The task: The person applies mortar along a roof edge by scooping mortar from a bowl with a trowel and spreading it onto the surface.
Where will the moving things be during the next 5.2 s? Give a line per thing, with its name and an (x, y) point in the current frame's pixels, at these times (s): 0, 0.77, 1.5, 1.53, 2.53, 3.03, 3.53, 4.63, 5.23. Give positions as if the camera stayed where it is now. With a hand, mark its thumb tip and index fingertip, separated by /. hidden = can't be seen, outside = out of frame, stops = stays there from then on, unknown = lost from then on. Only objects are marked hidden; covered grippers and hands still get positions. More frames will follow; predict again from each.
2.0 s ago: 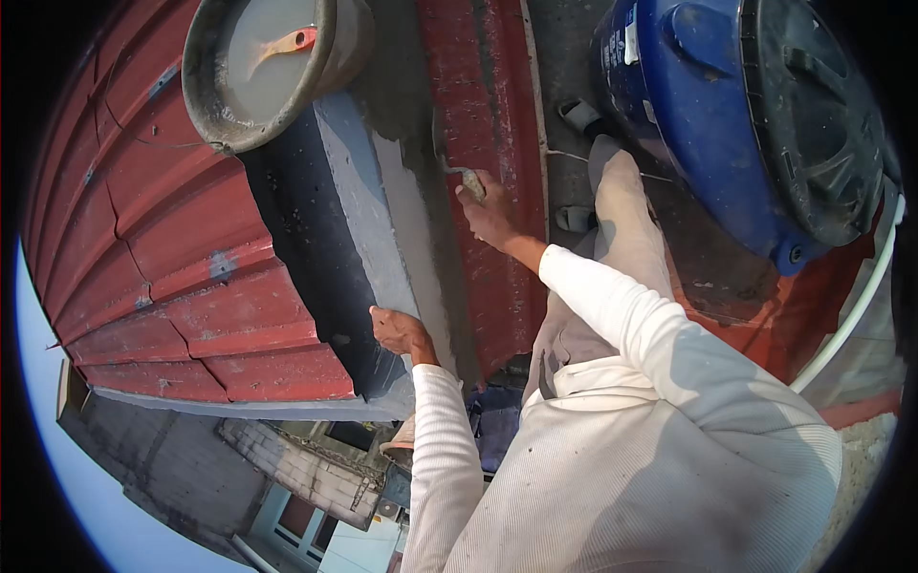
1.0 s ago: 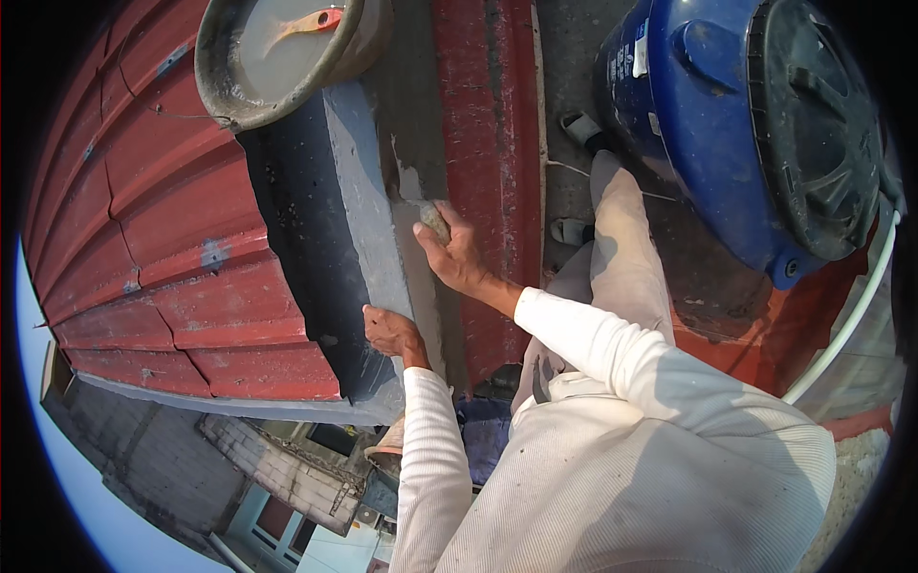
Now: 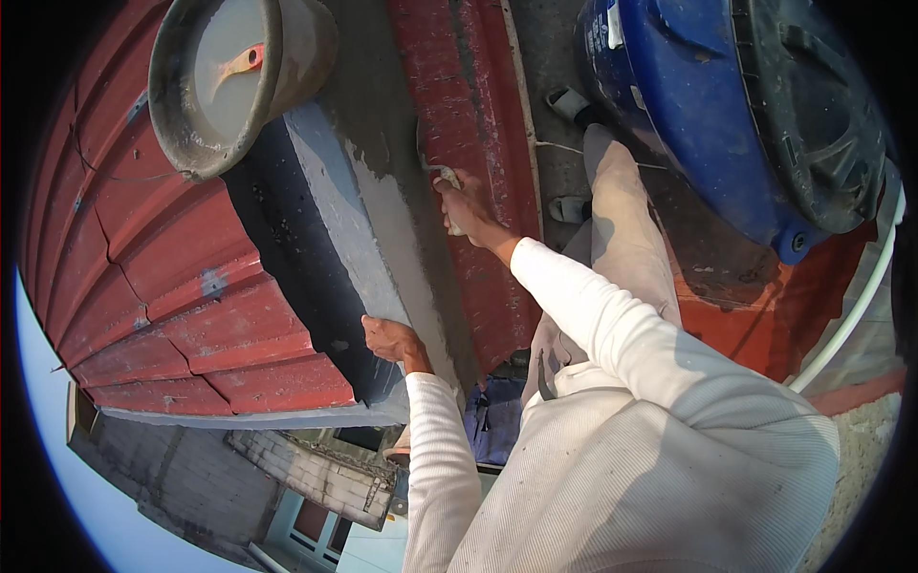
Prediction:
metal trowel with pale handle: (426, 162) (399, 198) (521, 206) (516, 212) (411, 437) (432, 431) (459, 361) (396, 194) (444, 199)
orange mortar bucket with wire handle: (399, 450) (399, 450) (399, 450) (399, 450) (422, 444) (423, 451) (431, 437) (427, 442) (425, 443)
left hand: (365, 315)/(378, 316) (366, 313)/(382, 313) (373, 455)/(366, 450) (385, 467)/(381, 464) (422, 461)/(411, 452) (417, 471)/(409, 455) (438, 464)/(431, 445) (433, 464)/(429, 451) (432, 465)/(429, 453)
right hand: (435, 176)/(435, 181) (413, 219)/(420, 219) (536, 225)/(544, 210) (538, 231)/(544, 215) (396, 437)/(387, 430) (422, 433)/(422, 414) (484, 364)/(498, 359) (424, 211)/(433, 207) (446, 220)/(454, 220)

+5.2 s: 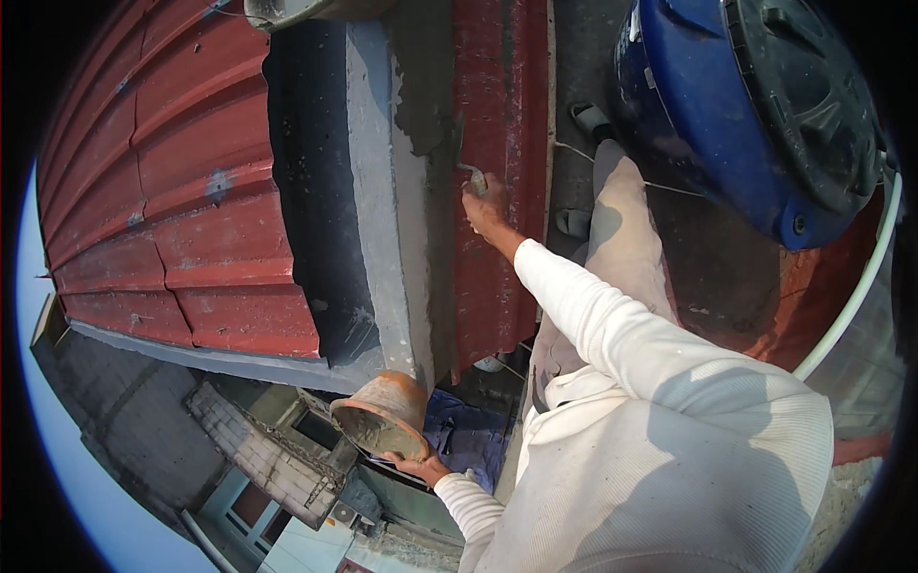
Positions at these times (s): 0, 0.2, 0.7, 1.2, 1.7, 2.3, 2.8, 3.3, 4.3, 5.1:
metal trowel with pale handle: (460, 158) (429, 146) (421, 155) (427, 200) (412, 133) (402, 146) (397, 372) (370, 399) (467, 246) (457, 180)
orange mortar bucket with wire handle: (382, 418) (381, 420) (381, 423) (382, 423) (382, 415) (384, 415) (384, 398) (374, 411) (393, 406) (379, 410)
left hand: (384, 448)/(383, 436) (384, 450)/(383, 439) (385, 453)/(383, 441) (385, 452)/(383, 440) (387, 445)/(384, 433) (390, 440)/(390, 428) (384, 429)/(380, 418) (368, 432)/(359, 425) (386, 439)/(383, 421) (376, 445)/(378, 429)
right hand: (458, 176)/(466, 180) (446, 168)/(456, 169) (443, 176)/(452, 174) (437, 218)/(449, 213) (419, 159)/(432, 156) (415, 175)/(427, 162) (413, 347)/(407, 326) (358, 384)/(354, 373) (495, 265)/(504, 261) (463, 199)/(467, 200)

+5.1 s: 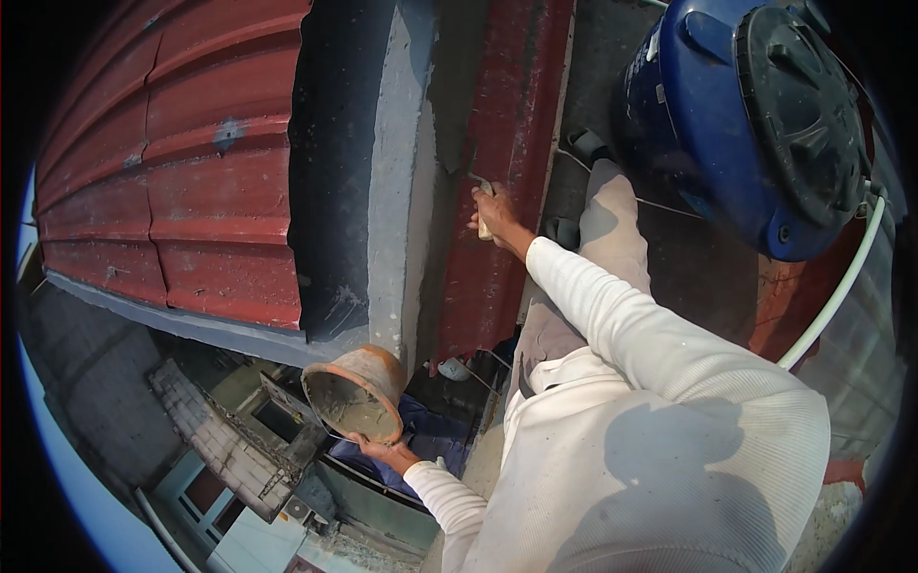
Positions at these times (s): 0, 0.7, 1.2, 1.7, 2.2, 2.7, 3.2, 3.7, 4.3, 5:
metal trowel with pale handle: (465, 168) (427, 202) (465, 160) (463, 153) (454, 122) (449, 93) (450, 108) (382, 329) (379, 382) (384, 356)
orange mortar bucket with wire handle: (354, 395) (355, 399) (356, 396) (358, 395) (356, 393) (357, 392) (355, 399) (339, 417) (345, 430) (347, 427)
left hand: (348, 432)/(351, 417) (351, 433)/(346, 420) (349, 433)/(344, 421) (350, 435)/(346, 424) (350, 431)/(348, 419) (348, 432)/(351, 418) (354, 433)/(354, 420) (351, 423)/(347, 410) (331, 426)/(330, 404) (345, 432)/(345, 402)
right hand: (468, 186)/(472, 188) (442, 219)/(452, 215) (458, 176)/(464, 181) (463, 167)/(465, 170) (453, 145)/(461, 143) (454, 117)/(463, 114) (457, 128)/(462, 128) (394, 304)/(388, 290) (367, 365)/(366, 353) (406, 360)/(415, 337)

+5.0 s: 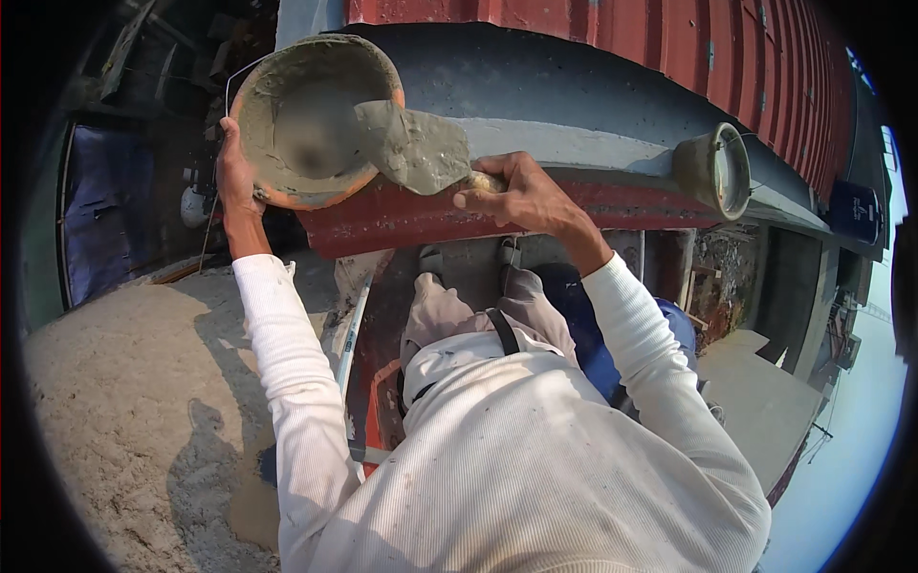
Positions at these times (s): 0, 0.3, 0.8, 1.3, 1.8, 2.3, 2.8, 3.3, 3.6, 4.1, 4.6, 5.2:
metal trowel with pale handle: (433, 159) (579, 202) (581, 198) (584, 176) (641, 184) (572, 163) (558, 174) (545, 173) (536, 172) (551, 157) (542, 164) (538, 181)
orange mortar bucket with wire handle: (316, 122) (334, 119) (390, 136) stops
left hand: (225, 111)/(258, 96) (232, 104)/(255, 97) (211, 210)/(230, 195) (394, 282)/(393, 276) (409, 289)/(411, 285) (417, 302)/(421, 297) (430, 311)/(434, 306) (441, 321)/(444, 316) (447, 325)/(451, 322) (449, 327)/(453, 323) (451, 332)/(455, 329) (455, 331)/(459, 328)
right hand: (462, 195)/(470, 195) (587, 238)/(585, 228) (598, 217)/(598, 212) (599, 198)/(607, 203) (651, 195)/(662, 203) (588, 181)/(598, 182) (568, 185)/(585, 189) (556, 184)/(567, 186) (551, 183)/(564, 185) (562, 179)/(577, 182) (553, 184)/(560, 182) (542, 194)/(549, 191)

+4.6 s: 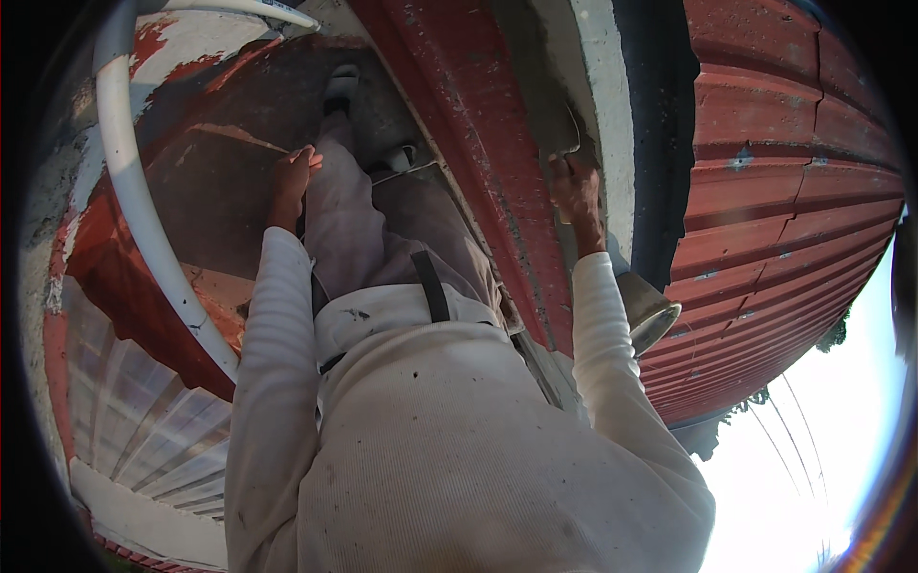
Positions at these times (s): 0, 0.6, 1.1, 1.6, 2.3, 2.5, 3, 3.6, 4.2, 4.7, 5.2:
metal trowel with pale handle: (565, 143) (535, 147) (578, 191) (568, 205) (581, 251) (546, 227) (565, 246) (686, 179) (518, 128) (501, 116) (504, 151)
orange mortar bucket with wire handle: outside outside outside outside outside outside outside outside (516, 149) (483, 165) (476, 152)
left hand: (311, 140)/(314, 144) (314, 145)/(317, 149) (307, 134)/(309, 135) (286, 115)/(283, 118) (360, 55)/(352, 55) outside unknown
right hand: (552, 161)/(552, 170) (525, 157)/(527, 163) (558, 203)/(561, 209) (553, 222)/(551, 224) (569, 259)/(564, 262) (531, 243)/(528, 250) (534, 253)/(528, 268) (665, 209)/(649, 212) (533, 174)/(540, 168) (517, 159)/(537, 142) (506, 182)/(526, 169)

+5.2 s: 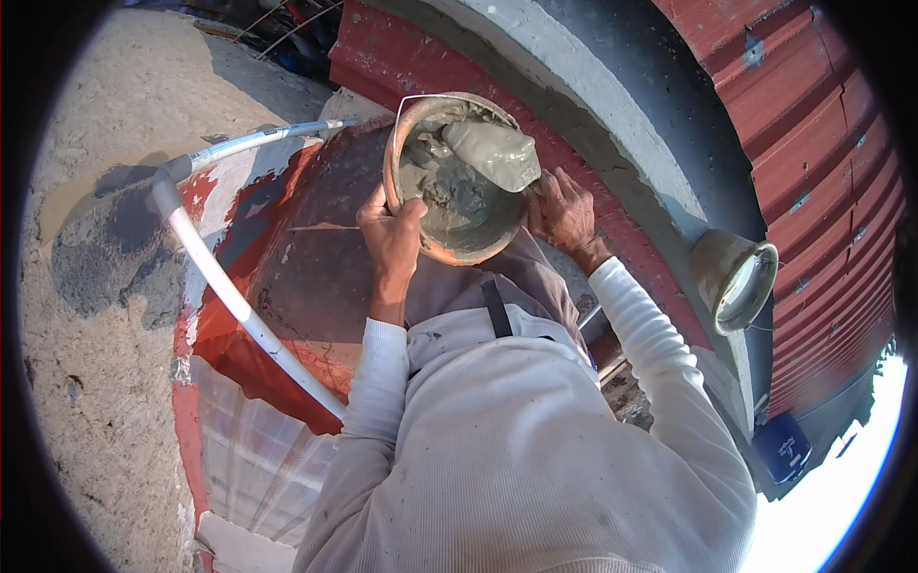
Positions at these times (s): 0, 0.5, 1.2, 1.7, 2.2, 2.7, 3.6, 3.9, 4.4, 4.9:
metal trowel with pale handle: (512, 165) (556, 121) (571, 129) (552, 128) (574, 142) (599, 151) (473, 141) (483, 179) (571, 162) (592, 167)
orange mortar bucket with wire handle: (458, 179) (425, 173) (401, 186) (408, 187) (412, 191) (423, 184) (447, 179) (446, 181) (456, 176) (435, 184)
left hand: (419, 197)/(421, 181) (390, 200)/(384, 174) (371, 218)/(362, 195) (377, 216)/(369, 195) (382, 219)/(377, 198) (393, 210)/(391, 187) (415, 197)/(419, 183) (409, 199)/(411, 184) (414, 199)/(417, 174) (391, 213)/(386, 177)
right hand: (529, 191)/(537, 171) (555, 141)/(565, 146) (567, 146)/(577, 156) (545, 141)/(555, 146) (568, 154)/(577, 160) (590, 176)/(599, 195) (509, 159)/(511, 139) (517, 190)/(516, 168) (574, 187)/(583, 181) (588, 185)/(592, 187)

